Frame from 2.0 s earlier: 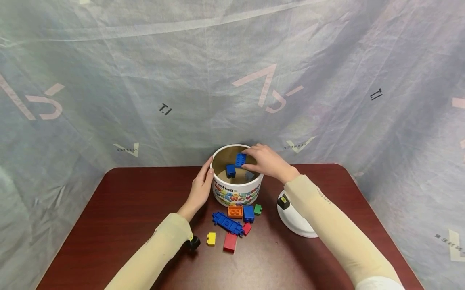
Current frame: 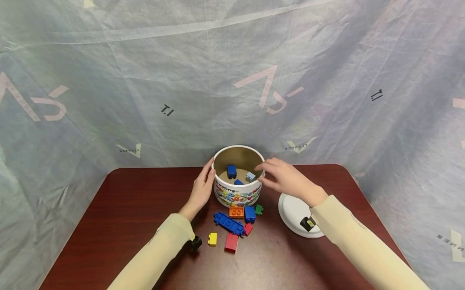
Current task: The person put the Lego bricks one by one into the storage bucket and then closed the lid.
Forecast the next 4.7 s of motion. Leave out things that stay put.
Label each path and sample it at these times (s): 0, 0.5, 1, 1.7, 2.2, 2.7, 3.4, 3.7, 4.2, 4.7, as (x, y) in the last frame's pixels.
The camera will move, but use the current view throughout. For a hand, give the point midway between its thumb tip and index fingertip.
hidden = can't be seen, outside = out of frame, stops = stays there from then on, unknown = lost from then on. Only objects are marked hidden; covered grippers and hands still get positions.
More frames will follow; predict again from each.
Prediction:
green Lego brick: (259, 210) (259, 210) (259, 210) (259, 210) (259, 210) (258, 210) (260, 210) (262, 211) (263, 209) (264, 203)
right hand: (258, 176) (265, 194) (266, 207) (263, 212) (260, 212) (259, 212) (262, 213) (263, 212) (264, 211) (265, 206)

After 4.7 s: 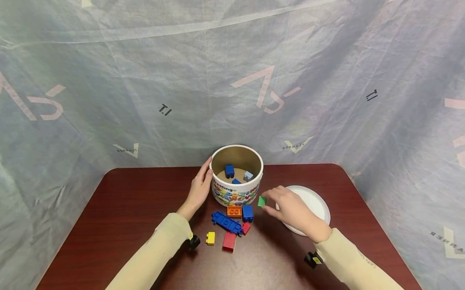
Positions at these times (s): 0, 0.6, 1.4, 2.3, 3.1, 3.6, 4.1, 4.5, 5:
green Lego brick: (262, 201) (260, 188) (251, 169) (244, 164) (238, 167) hidden hidden hidden hidden
right hand: (263, 205) (261, 191) (253, 171) (246, 165) (239, 165) (242, 166) (249, 170) (252, 179) (254, 198)

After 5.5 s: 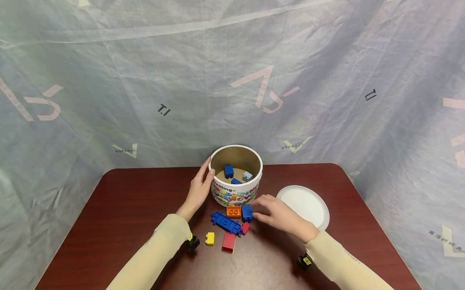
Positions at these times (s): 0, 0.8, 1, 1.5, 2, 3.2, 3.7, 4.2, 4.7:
blue square Lego brick: (247, 213) (247, 213) (247, 213) (247, 214) (247, 213) (253, 211) (254, 205) (250, 190) (244, 181)
right hand: (253, 211) (250, 213) (250, 214) (250, 214) (249, 213) (256, 211) (256, 205) (253, 191) (248, 182)

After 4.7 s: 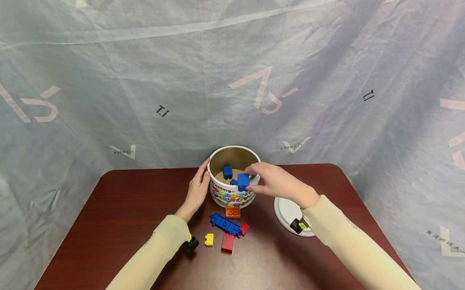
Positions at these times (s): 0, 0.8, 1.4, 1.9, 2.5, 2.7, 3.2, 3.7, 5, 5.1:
blue square Lego brick: (243, 182) (238, 167) (237, 162) (236, 162) (236, 162) (235, 162) (235, 162) (243, 178) stops
right hand: (247, 183) (241, 167) (239, 162) (238, 162) (237, 162) (236, 162) (236, 162) (237, 162) (253, 193) (252, 197)

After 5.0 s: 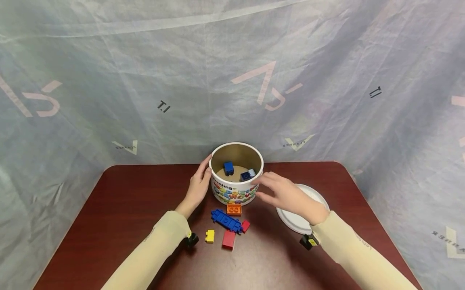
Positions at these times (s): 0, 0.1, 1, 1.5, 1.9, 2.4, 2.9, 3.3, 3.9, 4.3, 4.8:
small red Lego brick: (246, 226) (246, 226) (246, 226) (246, 226) (245, 226) (246, 227) (247, 229) (248, 230) (257, 222) (261, 213) (260, 202)
right hand: (255, 191) (254, 195) (251, 221) (248, 228) (247, 229) (247, 229) (249, 228) (252, 230) (263, 222) (266, 215) (266, 204)

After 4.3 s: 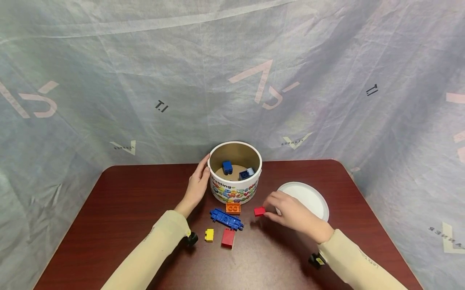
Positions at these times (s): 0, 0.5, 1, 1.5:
small red Lego brick: (259, 211) (258, 200) (252, 189) (245, 174)
right hand: (265, 213) (264, 203) (258, 190) (252, 175)

